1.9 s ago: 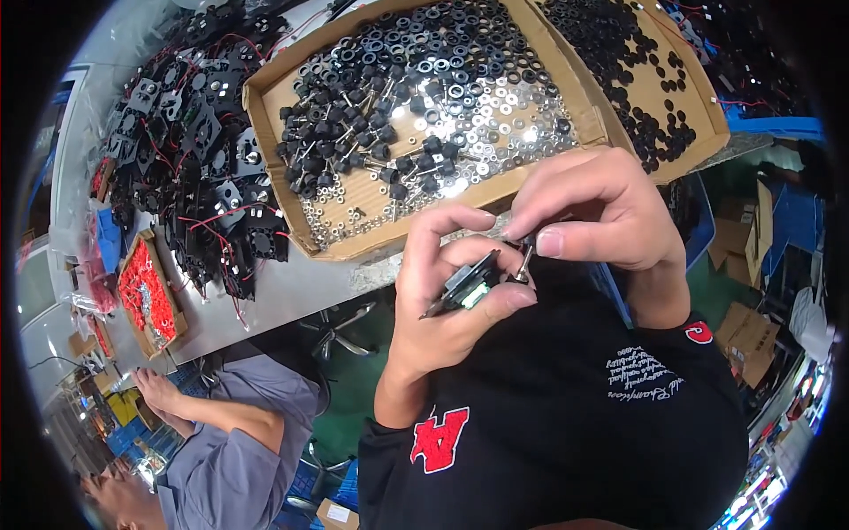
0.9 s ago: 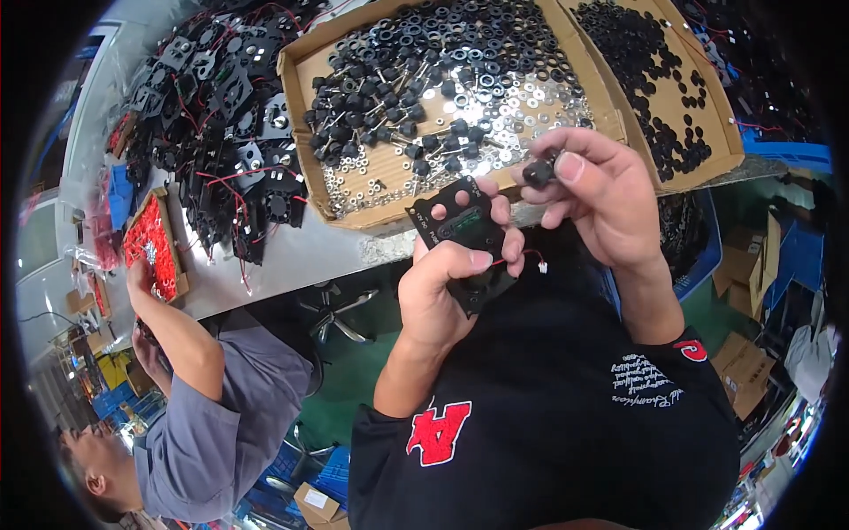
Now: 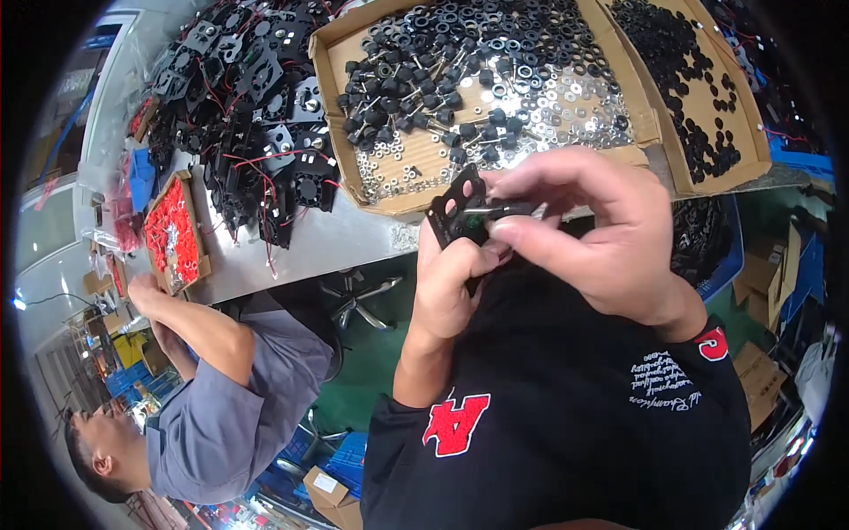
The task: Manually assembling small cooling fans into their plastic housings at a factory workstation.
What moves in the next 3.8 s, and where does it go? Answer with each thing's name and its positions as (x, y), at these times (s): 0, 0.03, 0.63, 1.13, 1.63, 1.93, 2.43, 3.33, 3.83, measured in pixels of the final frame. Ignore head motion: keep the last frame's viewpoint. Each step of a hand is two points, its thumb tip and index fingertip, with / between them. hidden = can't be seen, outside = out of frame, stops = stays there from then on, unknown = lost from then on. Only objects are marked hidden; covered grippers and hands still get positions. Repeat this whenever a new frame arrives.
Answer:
black fan housing plate with red wire: (460, 219) (464, 219) (475, 228) (492, 223) (518, 227) (518, 222) (498, 230) (528, 180) (528, 194)
black knob screw: (504, 211) (497, 214) (484, 222) (506, 220) (514, 230) (516, 235) (496, 241) (519, 218) (531, 206)
left hand: (485, 257)/(505, 187) (484, 257)/(508, 189) (507, 238)/(505, 185) (514, 229)/(486, 184) (532, 238)/(495, 177) (520, 212)/(482, 171) (495, 214)/(471, 180) (495, 178)/(485, 170) (505, 194)/(489, 174)
right hand: (520, 225)/(513, 186) (513, 224)/(508, 188) (506, 235)/(498, 209) (538, 233)/(527, 205) (556, 231)/(533, 186) (557, 231)/(546, 163) (583, 61)/(597, 57) (542, 214)/(530, 198) (549, 220)/(535, 183)

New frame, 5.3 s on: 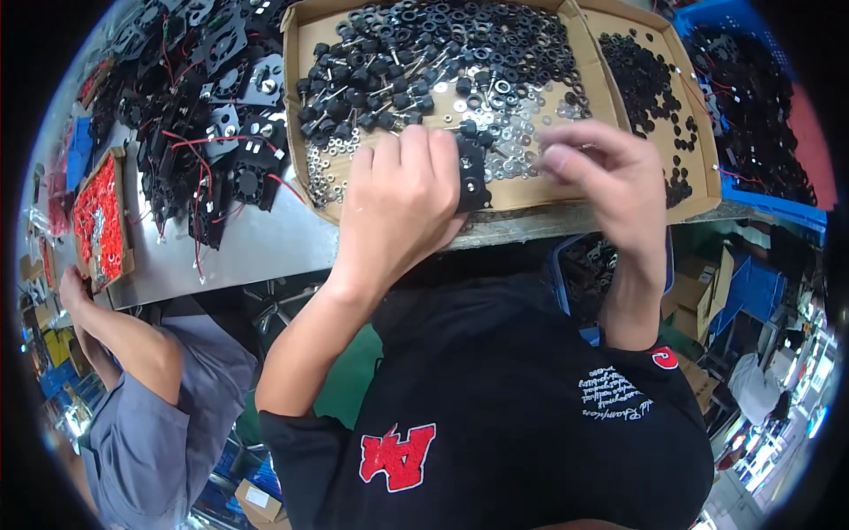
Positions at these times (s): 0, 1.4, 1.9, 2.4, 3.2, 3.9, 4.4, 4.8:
black fan housing plate with red wire: (471, 179) (448, 186) (453, 183) (441, 178) (445, 190) (449, 193) (448, 209) (434, 192)
black knob screw: (471, 187) hidden hidden hidden hidden (450, 198) (444, 199) (438, 199)
left hand: (454, 190)/(435, 154) (424, 211)/(404, 170) (415, 211)/(411, 160) (422, 215)/(403, 181) (425, 216)/(406, 177) (422, 211)/(408, 179) (409, 194)/(405, 187) (412, 210)/(397, 177)
right hand: (554, 153)/(542, 134) (468, 194)/(464, 179) (482, 190)/(475, 173) (455, 219)/(446, 201) (475, 204)/(465, 194) (461, 172)/(455, 157) (463, 208)/(456, 198) (490, 137)/(485, 135)

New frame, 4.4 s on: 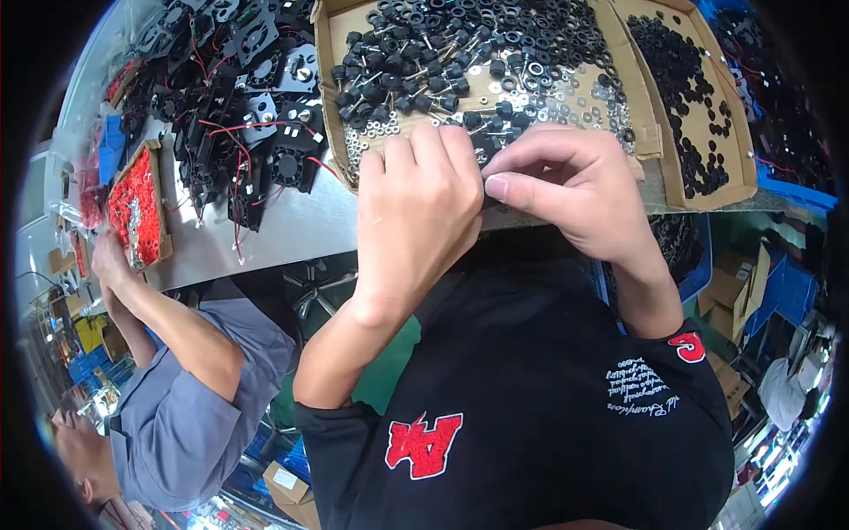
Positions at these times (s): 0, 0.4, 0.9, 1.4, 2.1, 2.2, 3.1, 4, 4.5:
black fan housing plate with red wire: (486, 189) (471, 173) (466, 157) (486, 156) (473, 151) (474, 151) (478, 162) (469, 161) (462, 162)
black knob screw: (481, 180) (476, 180) (470, 163) (487, 164) hidden hidden (481, 169) (473, 169) (466, 171)
silver metal washer: (481, 180) (476, 180) (470, 163) (487, 164) hidden hidden (481, 169) (473, 169) (466, 171)
left hand: (447, 175)/(442, 167) (451, 192)/(434, 158) (455, 180)/(425, 147) (467, 182)/(441, 157) (448, 165)/(433, 158) (449, 166)/(434, 160) (457, 184)/(435, 163) (453, 190)/(425, 156) (457, 190)/(424, 158)
right hand: (500, 187)/(493, 178) (525, 116)/(519, 115) (482, 92)/(489, 83) (530, 147)/(508, 129) (492, 177)/(483, 157) (491, 180)/(483, 157) (521, 181)/(514, 147) (539, 208)/(532, 108) (524, 202)/(525, 88)

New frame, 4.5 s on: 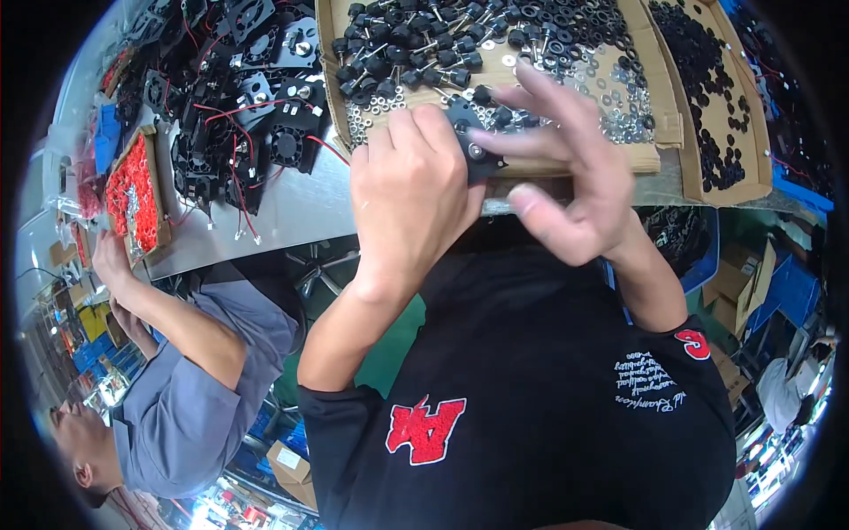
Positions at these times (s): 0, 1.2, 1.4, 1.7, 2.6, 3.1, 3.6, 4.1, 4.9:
black fan housing plate with red wire: (472, 142) (443, 204) (437, 208) (397, 215) hidden hidden hidden hidden hidden
black knob screw: (476, 151) (465, 211) (459, 212) (410, 222) hidden hidden hidden hidden hidden
silver metal washer: (476, 151) (429, 209) (422, 210) hidden hidden hidden hidden hidden hidden
small silver nut: (476, 151) (424, 209) (417, 210) hidden hidden hidden hidden hidden hidden
black fan housing plate with red wire: hidden hidden hidden hidden hidden hidden (566, 83) (530, 190) (383, 227)
left hand: (466, 171)/(433, 137) (513, 204)/(461, 173) (503, 205)/(454, 182) (456, 196)/(396, 177) (326, 147)/(316, 139) (506, 231)/(494, 236) (493, 171)/(462, 125) (555, 267)/(526, 144) (437, 216)/(393, 191)
right hand: (539, 187)/(545, 66) (533, 241)/(496, 187) (521, 247)/(485, 197) (523, 220)/(511, 183) (772, 112)/(782, 129) unknown

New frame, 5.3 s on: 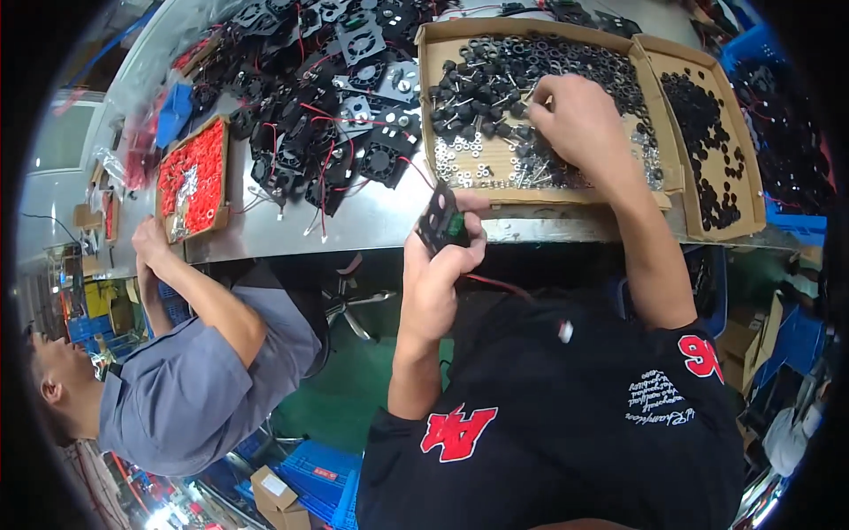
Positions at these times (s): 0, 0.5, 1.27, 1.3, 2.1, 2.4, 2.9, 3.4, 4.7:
black fan housing plate with red wire: (442, 223) (474, 221) (503, 224) (504, 222) (548, 241) (557, 248) (550, 261) (533, 230) (521, 233)
black knob screw: hidden hidden (546, 212) (546, 211) (583, 233) (596, 242) (590, 256) (584, 226) (544, 225)
black rubber washer: hidden hidden hidden hidden hidden (701, 176) (598, 240) (585, 227) hidden
left hand: (472, 255)/(480, 200) (511, 240)/(493, 205) (546, 217)/(527, 194) (548, 218)/(528, 197) (594, 245)/(576, 210) (603, 262)/(587, 203) (595, 282)/(574, 198) (591, 237)/(546, 173) (555, 239)/(530, 193)
right hand: (539, 105)/(546, 103) (542, 118)/(546, 118) (560, 229)/(563, 202) (560, 230)/(568, 204) (704, 158)/(703, 156) (705, 182)/(700, 165) (610, 251)/(598, 229) (594, 235)/(575, 225) (551, 237)/(550, 206)

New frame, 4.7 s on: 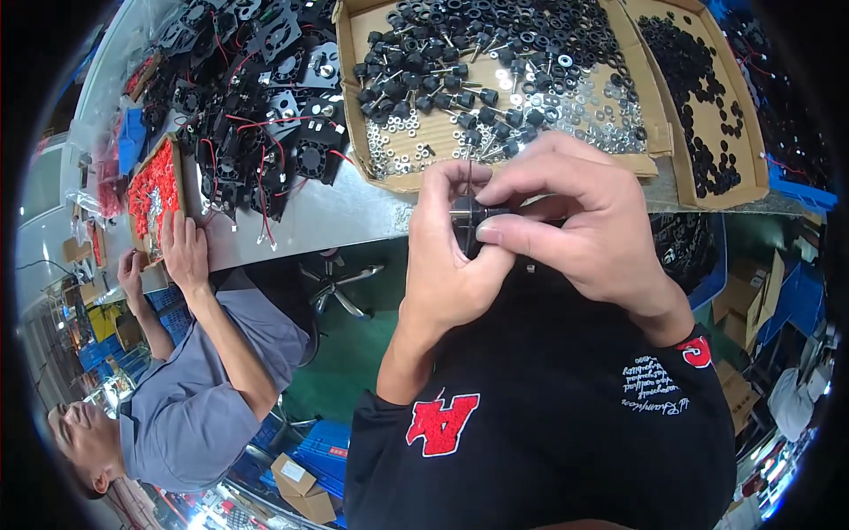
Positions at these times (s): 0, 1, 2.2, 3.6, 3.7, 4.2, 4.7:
black fan housing plate with red wire: (471, 219) (472, 212) (485, 187) (486, 163) (487, 163) (493, 158) (503, 157)
black knob screw: (488, 215) (495, 215) (489, 199) (487, 170) (488, 170) (494, 166) (504, 164)
left hand: (511, 223)/(479, 171) (507, 223)/(481, 188) (481, 197)/(455, 142) (494, 160)/(453, 138) (501, 164)/(454, 147) (501, 170)/(458, 146) (506, 174)/(466, 146)
right hand: (499, 227)/(493, 192) (523, 226)/(519, 196) (513, 203)/(508, 125) (609, 56)/(607, 44) (610, 51)/(606, 39) (594, 36)/(591, 20) (593, 35)/(598, 32)

